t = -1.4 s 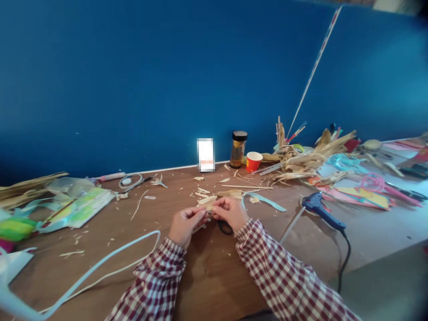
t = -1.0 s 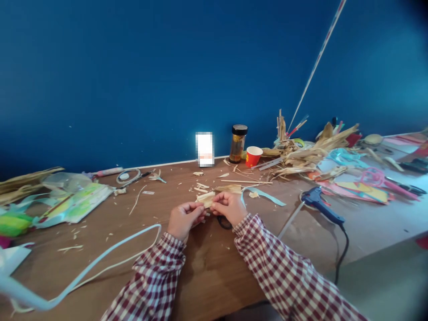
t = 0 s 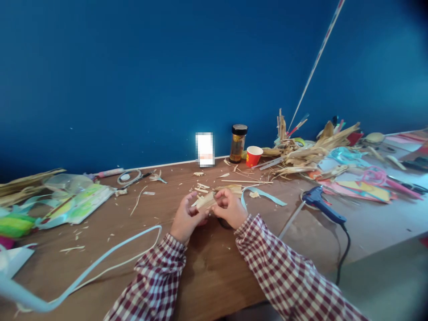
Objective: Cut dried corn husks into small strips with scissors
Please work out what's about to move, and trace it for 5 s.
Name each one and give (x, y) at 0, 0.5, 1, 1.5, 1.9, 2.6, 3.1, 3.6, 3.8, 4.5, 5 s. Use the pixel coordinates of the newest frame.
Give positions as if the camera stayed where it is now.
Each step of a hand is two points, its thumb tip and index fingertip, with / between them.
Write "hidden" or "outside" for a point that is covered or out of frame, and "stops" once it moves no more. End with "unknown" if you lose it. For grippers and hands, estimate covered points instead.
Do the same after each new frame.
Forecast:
folded pale corn husk piece: (205, 202) (212, 207) (205, 206) (204, 206) (212, 207) (211, 205) (177, 191) (175, 192) (177, 194) stops
black-handled scissors: (224, 222) (224, 222) (224, 222) (224, 222) (224, 222) (224, 222) (218, 212) (218, 199) (211, 206) (194, 218) (194, 220)
left hand: (211, 211)/(198, 193) (210, 212)/(202, 194) (210, 211)/(204, 197) (210, 212)/(204, 199) (214, 215)/(204, 213) (215, 218)/(217, 209) (184, 198)/(180, 192) (182, 198)/(180, 192) (183, 199)/(181, 192) (178, 198)/(176, 190) (178, 199)/(177, 191)
right hand: (213, 208)/(217, 199) (215, 208)/(219, 197) (211, 208)/(215, 198) (211, 203)/(212, 197) (214, 199)/(218, 194) (220, 197)/(219, 198) (225, 221)/(229, 217) (222, 209)/(219, 199) (209, 214)/(207, 203) (201, 222)/(196, 226) (201, 223)/(196, 226)

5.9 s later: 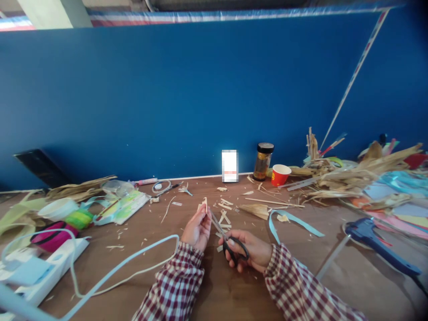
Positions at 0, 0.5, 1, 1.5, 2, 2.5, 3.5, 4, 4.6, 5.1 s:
folded pale corn husk piece: (203, 206) (202, 206) (201, 206) (202, 206) (202, 206) (199, 206) (216, 212) (231, 217) (229, 217) (226, 218)
black-handled scissors: (225, 236) (224, 236) (223, 234) (223, 234) (223, 234) (242, 221) (243, 227) hidden hidden hidden
left hand: (205, 212)/(204, 204) (204, 212)/(205, 204) (205, 212)/(204, 205) (207, 213)/(204, 205) (206, 214)/(202, 206) (206, 213)/(202, 206) (225, 216)/(222, 213) (232, 221)/(233, 215) (232, 223)/(231, 214) (230, 220)/(215, 203)
right hand: (227, 241)/(222, 243) (227, 241)/(222, 243) (227, 237)/(221, 241) (226, 237)/(220, 241) (225, 235)/(220, 241) (237, 228)/(240, 222) (247, 229)/(245, 218) (231, 230)/(234, 225) (232, 228)/(235, 223) (234, 225)/(235, 218)

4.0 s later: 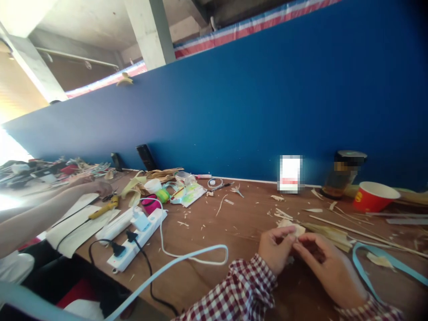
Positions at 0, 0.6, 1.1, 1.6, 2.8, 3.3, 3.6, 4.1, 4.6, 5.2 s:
folded pale corn husk piece: (296, 231) (293, 230) (289, 231) (289, 230) (276, 220) (270, 223) (267, 222) (267, 222) (267, 222) hidden
black-handled scissors: hidden hidden hidden hidden hidden hidden (305, 235) (305, 235) (305, 235) (315, 243)
narrow corn husk strip: hidden hidden hidden hidden (306, 238) (304, 234) (298, 239) (276, 223) (295, 238) (270, 218)
left hand: (297, 236)/(296, 230) (297, 238)/(294, 228) (296, 235)/(272, 210) (296, 235)/(277, 214) (282, 224)/(272, 214) (277, 225)/(270, 214) (297, 240)/(295, 228) (281, 223)/(279, 228) (297, 236)/(293, 232) (275, 221)/(271, 216)
right hand: (295, 246)/(298, 241) (297, 244)/(300, 239) (301, 241)/(301, 234) (300, 240)/(302, 240) (304, 239)/(306, 242) (304, 241)/(302, 239) (299, 244)/(299, 247) (301, 242)/(302, 248) (298, 241)/(301, 242) (322, 251)/(320, 253)

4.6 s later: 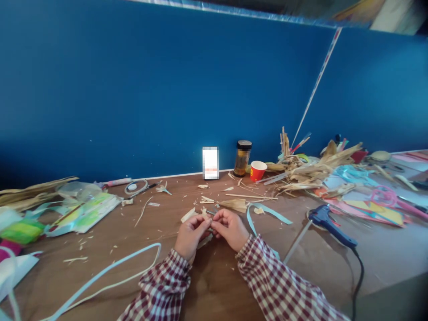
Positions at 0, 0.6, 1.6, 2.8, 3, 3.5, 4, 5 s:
black-handled scissors: (212, 214) (223, 218) (219, 213) (210, 222) stops
narrow corn husk strip: (209, 220) (191, 210) (198, 212) stops
left hand: (210, 218)/(209, 215) (195, 211)/(192, 207) (201, 212)/(199, 214) stops
right hand: (212, 222)/(214, 221) (230, 221)/(230, 223) (219, 222)/(217, 211) (207, 236)/(211, 230) stops

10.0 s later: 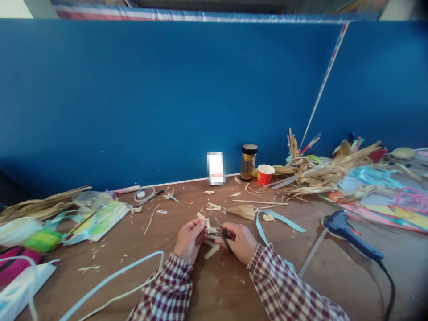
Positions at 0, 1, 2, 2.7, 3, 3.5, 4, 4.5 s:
black-handled scissors: (223, 231) (218, 234) (229, 224) (228, 226) (227, 224) (219, 233) stops
narrow corn husk strip: (201, 217) (201, 217) (213, 226) (217, 230) (212, 226) (201, 217) stops
left hand: (207, 222)/(205, 223) (207, 221)/(205, 223) (215, 226)/(213, 230) (220, 233)/(223, 231) (214, 227)/(212, 230) (205, 220)/(203, 222) stops
right hand: (216, 240)/(217, 236) (216, 246)/(219, 243) (219, 233)/(221, 223) (223, 236)/(220, 226) (220, 231)/(219, 226) (216, 247)/(219, 243) stops

